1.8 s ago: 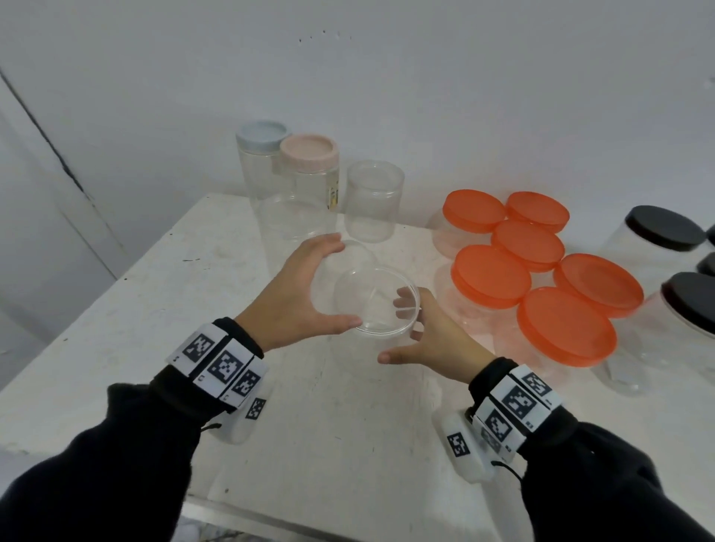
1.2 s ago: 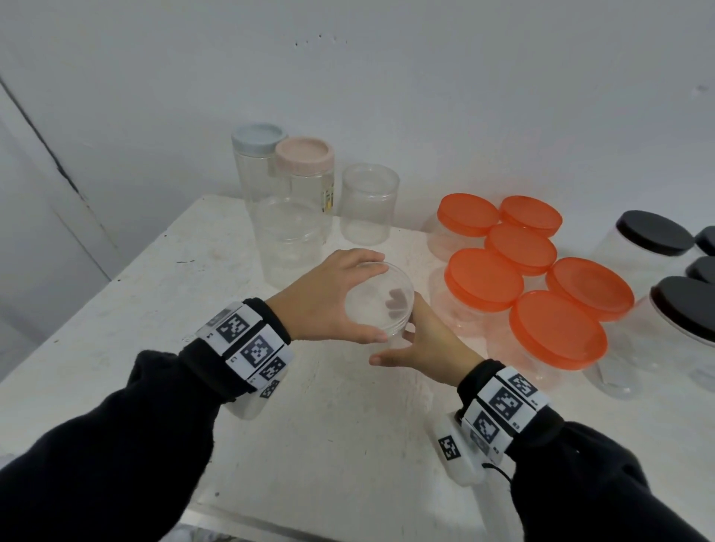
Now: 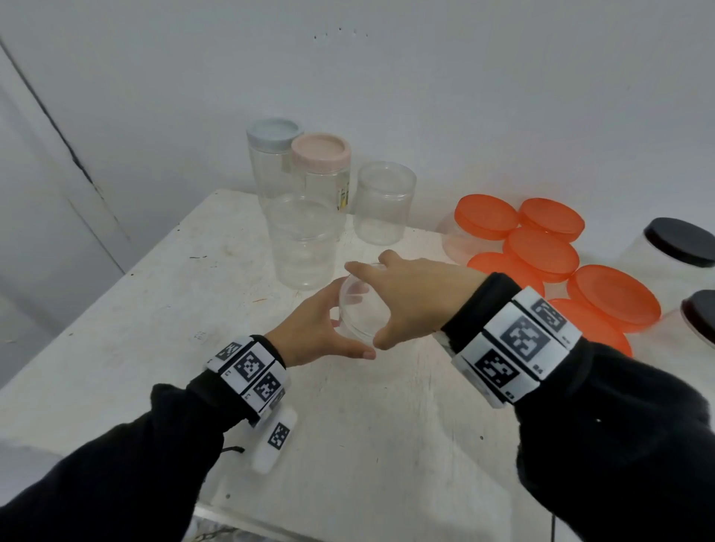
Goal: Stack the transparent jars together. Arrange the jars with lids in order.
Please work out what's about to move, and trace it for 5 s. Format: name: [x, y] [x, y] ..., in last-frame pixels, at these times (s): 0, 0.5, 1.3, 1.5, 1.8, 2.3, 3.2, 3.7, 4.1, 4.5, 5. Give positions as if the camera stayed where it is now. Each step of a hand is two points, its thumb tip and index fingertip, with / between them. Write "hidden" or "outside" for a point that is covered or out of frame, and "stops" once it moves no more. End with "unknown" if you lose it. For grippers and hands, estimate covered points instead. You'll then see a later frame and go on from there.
clear round lid: [374, 302] [376, 303] [376, 303] [374, 302] [376, 304] [377, 303] [414, 226] [425, 224] [436, 218] stops
short transparent jar: [372, 323] [373, 324] [373, 325] [372, 325] [374, 327] [374, 327] [407, 252] [415, 249] [428, 242] [432, 243] [420, 235]
large transparent jar: [304, 240] [304, 240] [304, 240] [304, 240] [304, 240] [304, 240] [304, 238] [347, 241] [368, 232] [368, 232] hidden
left hand: [380, 355]/[371, 278] [380, 355]/[369, 279] [381, 355]/[374, 278] [378, 356]/[375, 277] [380, 357]/[372, 280] [379, 360]/[373, 277] [313, 250]/[294, 202] [356, 252]/[346, 207] [377, 243]/[365, 200] [368, 247]/[356, 203] [271, 172]/[240, 137]
right hand: [372, 342]/[343, 260] [344, 330]/[362, 273] [362, 341]/[332, 281] [354, 340]/[332, 273] [351, 338]/[340, 277] [347, 335]/[347, 278] [397, 254]/[402, 233] [404, 237]/[410, 219] [416, 228]/[420, 210] [414, 225]/[425, 209] [291, 168]/[341, 138]

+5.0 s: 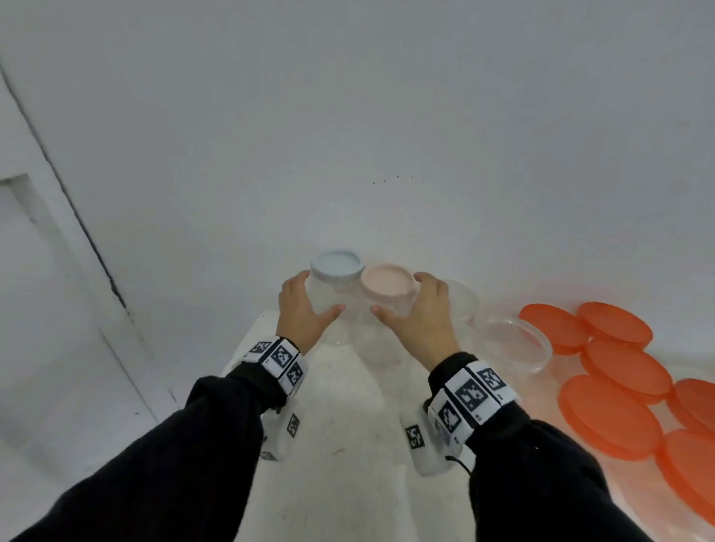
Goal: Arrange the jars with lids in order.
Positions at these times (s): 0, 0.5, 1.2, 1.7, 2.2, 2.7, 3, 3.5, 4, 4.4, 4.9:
large transparent jar: hidden hidden [431, 349] [431, 349] [431, 349] [418, 386] [368, 416] stops
small transparent jar: [457, 311] [457, 311] [457, 311] [457, 311] [457, 311] [457, 311] [457, 311] [440, 319] [401, 321] [386, 322] [389, 324]
jar with blue lid: [335, 296] [336, 292] [268, 294] [275, 293] stops
jar with pink lid: [385, 312] [383, 308] [323, 301] [327, 297] stops
left hand: [341, 305]/[307, 272] [349, 296]/[317, 257] [271, 298]/[257, 252] [277, 297]/[265, 252] [289, 280]/[275, 232] [322, 290]/[326, 264] [323, 292]/[327, 265] [328, 294]/[330, 269] [325, 293]/[327, 267] [324, 293]/[326, 267] [320, 290]/[326, 269]
right hand: [373, 309]/[415, 274] [360, 298]/[416, 271] [306, 293]/[346, 262] [313, 291]/[352, 261] [349, 304]/[375, 274] [388, 385]/[400, 333] [320, 438]/[333, 369] [422, 319]/[440, 293] [395, 315]/[393, 298] [383, 319]/[379, 302] [486, 362]/[504, 336]

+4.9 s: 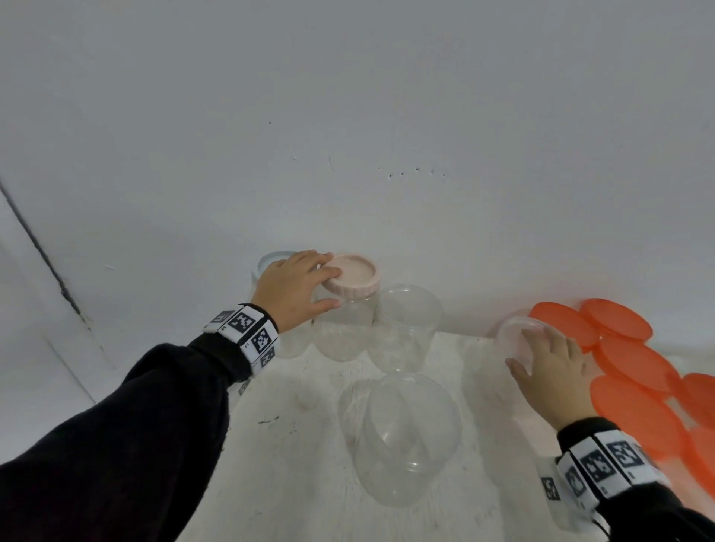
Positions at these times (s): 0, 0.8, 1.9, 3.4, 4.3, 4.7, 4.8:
clear round lid: [533, 343] [470, 312] stops
short transparent jar: [524, 364] [462, 334] stops
large transparent jar: [406, 437] [406, 437] [400, 437] [438, 274] stops
jar with orange lid: [629, 430] [629, 430] [623, 441] [550, 418] [504, 431] stops
jar with orange lid: [559, 334] [559, 334] [559, 334] [559, 334] [557, 337] [527, 341] [527, 341]
left hand: [342, 300]/[339, 272] [342, 300]/[339, 273] [414, 450]/[413, 381] [486, 272]/[459, 231] stops
right hand: [512, 366]/[526, 338] [454, 328]/[461, 300] [564, 411]/[598, 390] [546, 440]/[518, 383] [551, 342]/[553, 318] [525, 343]/[518, 316] [525, 344]/[516, 317]

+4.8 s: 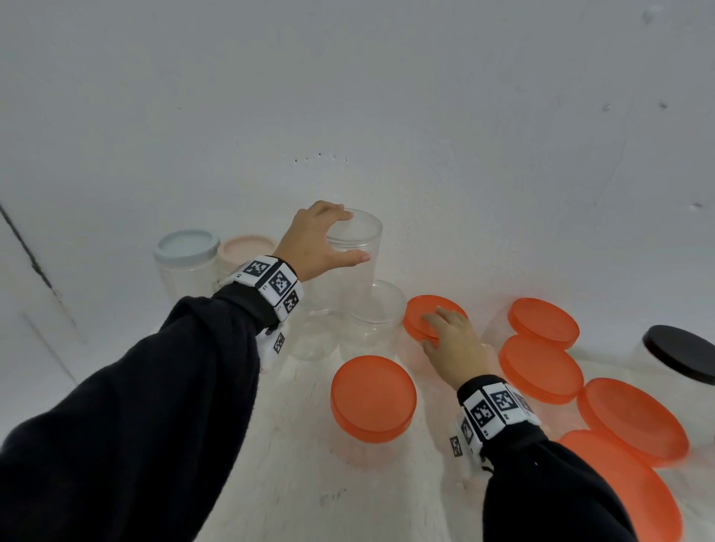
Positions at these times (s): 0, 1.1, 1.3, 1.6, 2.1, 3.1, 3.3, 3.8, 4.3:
jar with orange lid: [373, 411] [373, 411] [373, 411] [361, 412] [338, 387] stops
jar with orange lid: [626, 489] [626, 489] [583, 480] [514, 489] [411, 520] stops
jar with orange lid: [537, 332] [537, 332] [537, 332] [537, 332] [537, 332] [539, 332] [530, 332] [496, 343] [500, 345]
left hand: [368, 258]/[352, 216] [370, 258]/[350, 213] [394, 398]/[394, 355] [390, 441]/[385, 392] [364, 412]/[361, 370] [367, 403]/[365, 360] stops
right hand: [425, 334]/[424, 307] [455, 428]/[459, 387] [542, 475]/[558, 429] [495, 533]/[487, 438] [475, 399]/[483, 354] [505, 322]/[515, 302] [511, 325]/[503, 314] [487, 339]/[483, 322] [474, 343]/[468, 327]

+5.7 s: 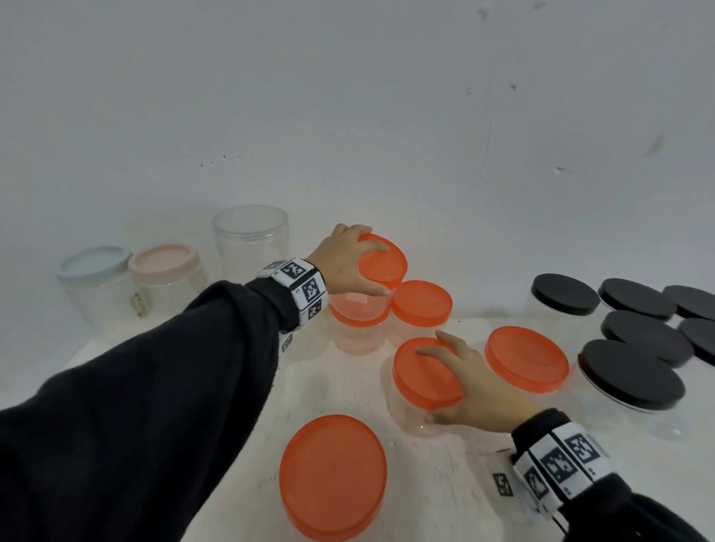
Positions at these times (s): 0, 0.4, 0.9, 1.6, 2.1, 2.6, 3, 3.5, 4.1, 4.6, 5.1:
jar with orange lid: [426, 387] [426, 386] [439, 277] [428, 274] stops
jar with orange lid: [521, 370] [521, 370] [521, 370] [521, 370] [521, 370] [513, 367] [484, 345] [478, 321] stops
left hand: [389, 291]/[387, 245] [381, 281]/[377, 244] [378, 281]/[375, 246] [378, 279]/[375, 244] [376, 279]/[373, 244] [377, 281]/[372, 246] [380, 280]/[376, 245] [377, 279]/[374, 244] [377, 279]/[374, 245] [378, 273]/[375, 240] [378, 282]/[372, 249]
right hand: [422, 419]/[411, 348] [421, 417]/[415, 346] [427, 300]/[453, 246] [410, 301]/[451, 279] [408, 305]/[458, 279] [482, 371]/[509, 341] [467, 350]/[483, 321] [463, 325]/[475, 300] [463, 321]/[473, 297] [408, 335]/[409, 314] outside/[310, 424]

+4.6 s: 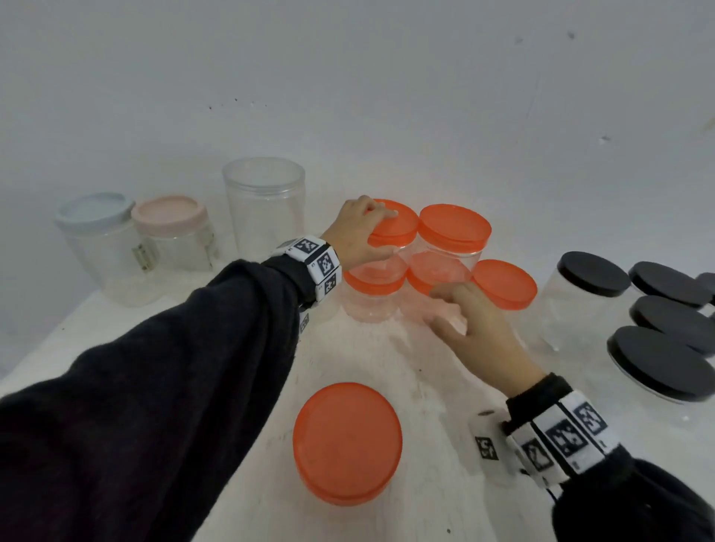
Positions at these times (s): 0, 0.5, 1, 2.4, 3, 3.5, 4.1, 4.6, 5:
jar with orange lid: [347, 453] [346, 462] [513, 277] [513, 259] [505, 259] stops
jar with black lid: [637, 391] [637, 391] [637, 391] [637, 391] [637, 391] [652, 403] [537, 355] [483, 332] [471, 323]
jar with black lid: outside outside outside outside outside outside outside [582, 425] [578, 420]
left hand: [396, 248]/[395, 211] [396, 257]/[391, 221] [393, 255]/[392, 217] [393, 254]/[391, 215] [557, 350]/[557, 318] outside/[635, 325] [559, 334]/[529, 294] [516, 314]/[465, 270] [497, 304]/[473, 273]
right hand: [426, 315]/[427, 293] [349, 530]/[322, 400] [478, 294]/[531, 238] [493, 275]/[499, 234] outside outside outside [638, 458]/[600, 379] [675, 368]/[675, 328]

